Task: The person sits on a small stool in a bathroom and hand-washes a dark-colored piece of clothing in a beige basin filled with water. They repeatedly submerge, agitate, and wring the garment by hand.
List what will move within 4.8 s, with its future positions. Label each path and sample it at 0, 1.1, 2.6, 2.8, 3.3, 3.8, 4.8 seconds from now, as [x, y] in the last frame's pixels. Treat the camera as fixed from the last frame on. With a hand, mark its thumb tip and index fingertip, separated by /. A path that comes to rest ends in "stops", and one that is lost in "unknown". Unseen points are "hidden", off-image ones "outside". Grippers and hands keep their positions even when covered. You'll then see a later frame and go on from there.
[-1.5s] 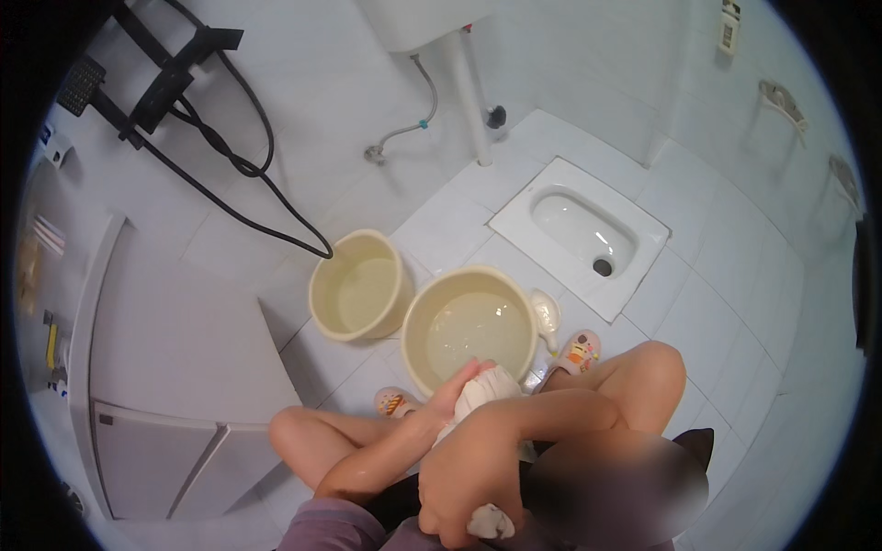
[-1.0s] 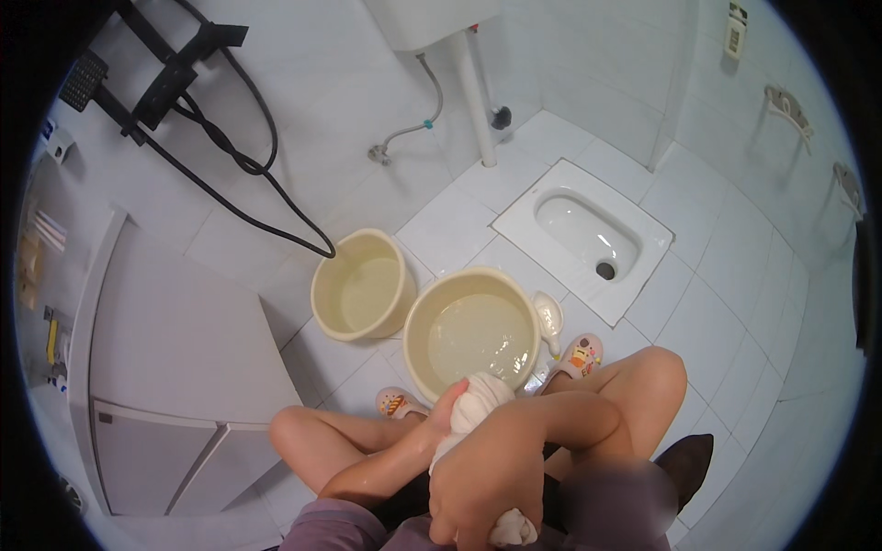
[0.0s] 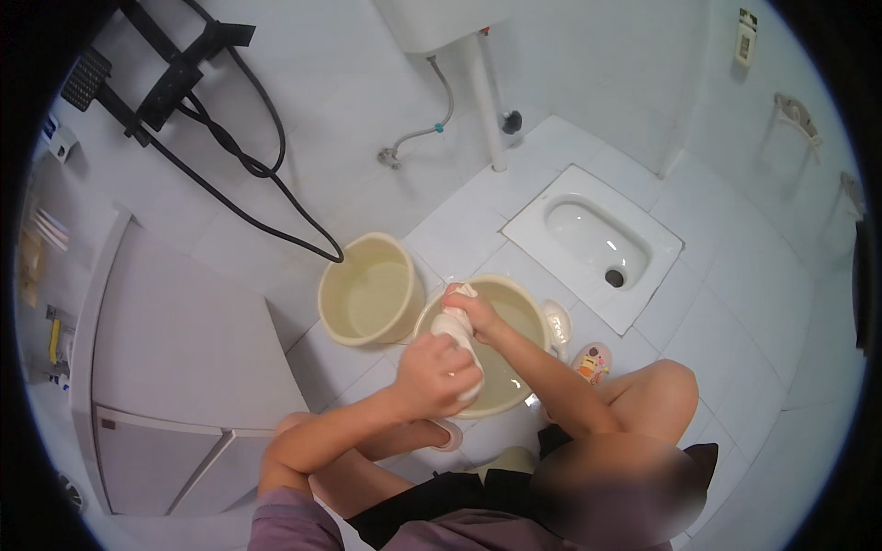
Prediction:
cream white garment: [453, 328] [442, 282] [706, 389] [689, 394] stops
dark brown garment: [703, 461] [703, 461] [703, 461] [703, 461] [737, 496] [779, 348] [416, 284]
left hand: [468, 390]/[464, 380] [394, 296]/[395, 286] [455, 340]/[458, 332] [451, 353]/[453, 345] [463, 358]/[465, 350] [458, 316]/[468, 298] [485, 375]/[478, 342]
right hand: [444, 300]/[447, 302] [473, 241]/[474, 242] [692, 410]/[701, 409] [664, 441]/[672, 432] [666, 503]/[685, 495] [801, 397]/[798, 358] [506, 365]/[492, 332]

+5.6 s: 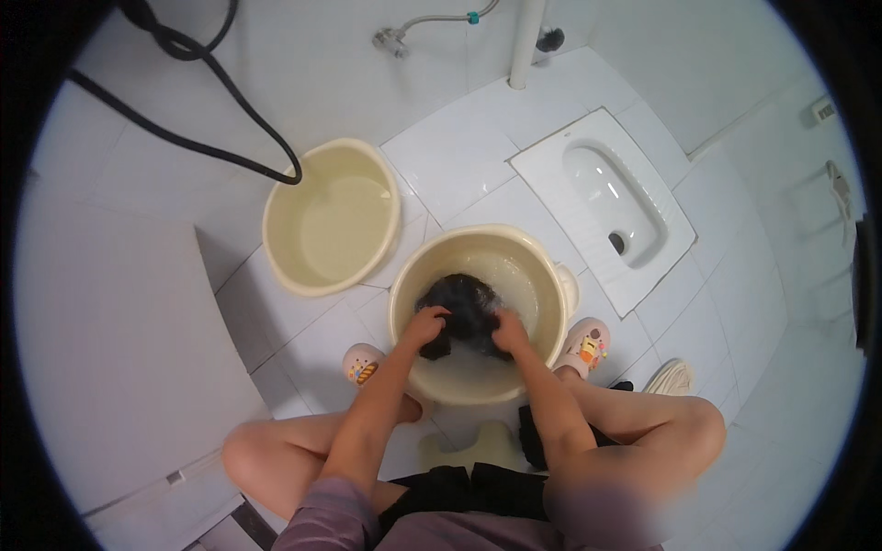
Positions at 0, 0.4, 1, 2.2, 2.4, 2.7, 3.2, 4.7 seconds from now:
dark brown garment: [460, 310] [470, 363] [495, 343] [500, 330] [497, 345] [494, 367] [485, 365] [525, 305]
left hand: [446, 322]/[451, 313] [423, 282]/[459, 281] [446, 299]/[457, 308] [413, 249]/[421, 253] [379, 229]/[397, 232] [446, 249]/[450, 257] [429, 296]/[420, 299] [361, 245]/[330, 212]
right hand: [496, 337]/[492, 314] [417, 380]/[416, 356] [501, 282]/[512, 265] [528, 271]/[522, 252] [579, 249]/[569, 215] [555, 290]/[557, 284] [512, 299]/[512, 286] unknown

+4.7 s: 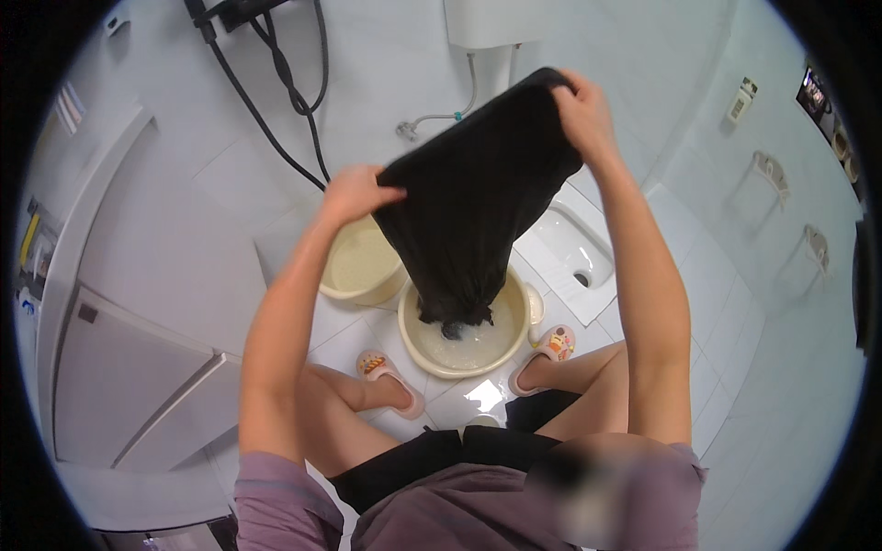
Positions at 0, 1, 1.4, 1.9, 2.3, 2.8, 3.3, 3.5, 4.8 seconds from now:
dark brown garment: [469, 200] [464, 330] [461, 339] [462, 299] [481, 318] [473, 287] [456, 289] [455, 285] [510, 285]
left hand: [403, 197]/[387, 190] [452, 314]/[446, 293] [440, 319]/[436, 313] [437, 306]/[449, 298] [464, 295]/[467, 301] [403, 271]/[403, 267] [439, 245]/[437, 246] [425, 243]/[420, 247] [503, 304]/[503, 284]
right hand: [553, 87]/[545, 79] [473, 313]/[472, 295] [466, 328]/[467, 314] [426, 321]/[437, 312] [500, 283]/[507, 286] [546, 211]/[538, 215] [458, 278]/[458, 252] [478, 270]/[470, 258] [538, 244]/[513, 236]

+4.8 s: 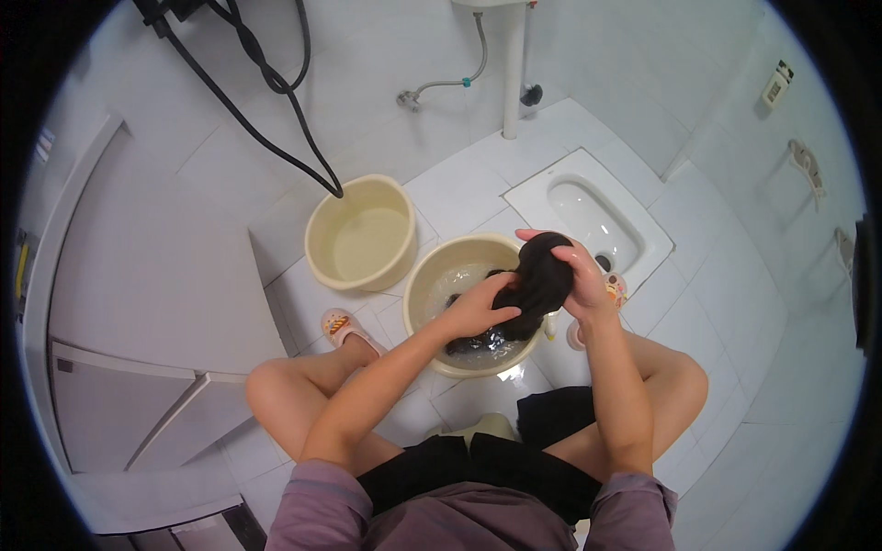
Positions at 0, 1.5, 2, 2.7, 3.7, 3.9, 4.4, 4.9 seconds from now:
dark brown garment: [524, 292] [487, 279] [480, 301] [473, 280] [483, 274] [501, 269] [462, 166] [469, 318]
left hand: [515, 309]/[516, 284] [395, 242]/[400, 239] [442, 265]/[442, 262] [393, 194]/[387, 198] [468, 290]/[470, 269] [453, 268]/[461, 265] [286, 55]/[347, 18] [456, 316]/[453, 316]
right hand: [558, 250]/[528, 236] [530, 232]/[526, 244] [504, 270]/[501, 276] [546, 265]/[552, 261] [498, 208]/[489, 219] [559, 190]/[547, 199] [584, 71]/[539, 61] [490, 306]/[497, 309]

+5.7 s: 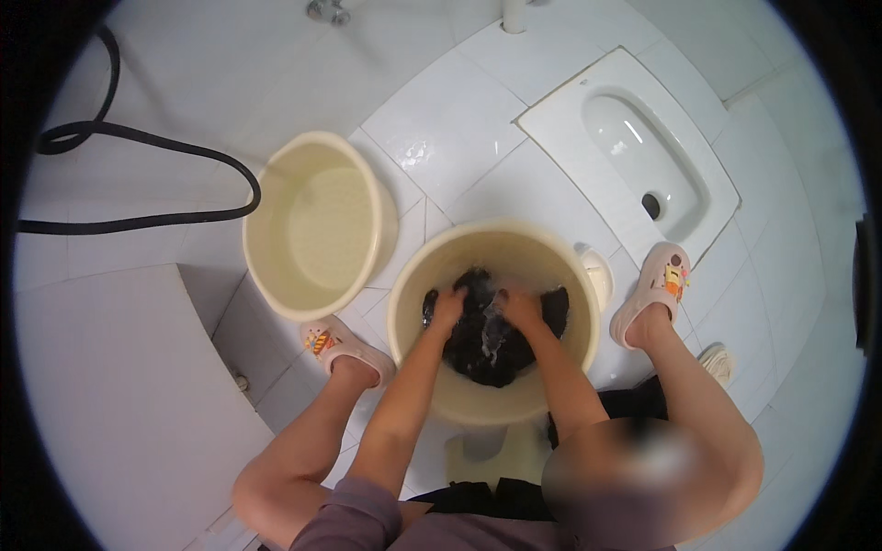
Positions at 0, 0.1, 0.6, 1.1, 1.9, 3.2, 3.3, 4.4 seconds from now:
dark brown garment: [488, 333] [481, 331] [497, 342] [487, 323] [478, 323] [515, 344] [506, 340] [530, 354]
white soap bar: [595, 278] [595, 278] [595, 278] [587, 274] [502, 274] [447, 328] [426, 358] [442, 343]
left hand: [457, 289]/[455, 280] [446, 283]/[454, 273] [456, 296]/[495, 298] [460, 293]/[456, 286] [443, 278]/[456, 275] [430, 335]/[464, 314] [431, 337]/[464, 316] [420, 356]/[432, 353]
right hand: [494, 292]/[499, 291] [485, 295]/[491, 292] [486, 281]/[499, 286] [587, 291]/[596, 267] [496, 287]/[495, 263] [426, 333]/[437, 330] [423, 344]/[432, 338] [411, 365]/[423, 362]

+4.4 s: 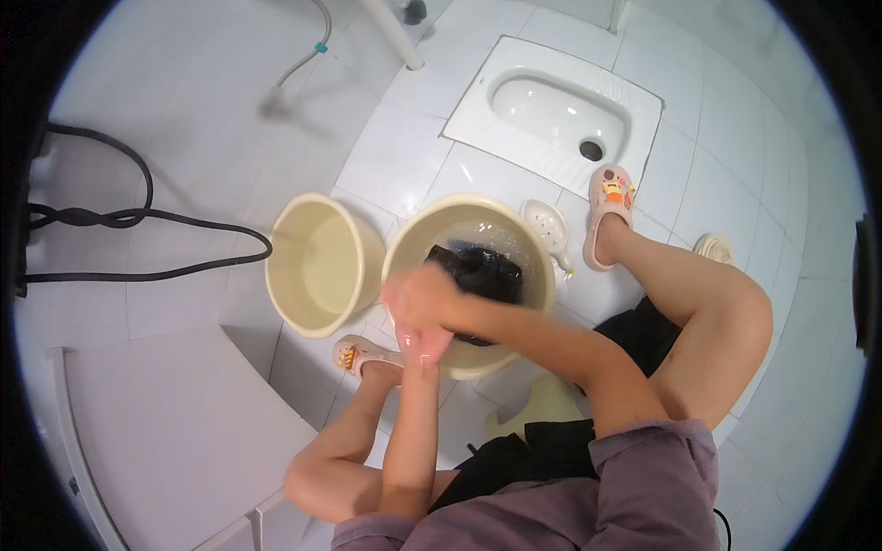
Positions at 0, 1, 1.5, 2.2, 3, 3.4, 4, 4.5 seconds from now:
dark brown garment: [480, 280] [484, 280] [487, 278] [476, 277] [470, 287] [455, 306] [503, 307] [493, 308]
white soap bar: [412, 296] [415, 279] [422, 267] [414, 296] [519, 242] [551, 226] stops
left hand: [395, 306]/[399, 297] [412, 288]/[425, 271] [409, 287]/[427, 287] [396, 292]/[417, 281] [406, 270]/[439, 262] [385, 283]/[404, 282] [416, 296]/[438, 286] [416, 302]/[434, 297]
right hand: [394, 319]/[405, 317] [391, 290]/[400, 291] [395, 282]/[406, 287] [394, 289]/[402, 289] [517, 196]/[522, 181] [435, 293]/[432, 281] [412, 314]/[423, 316] [421, 314]/[432, 323]

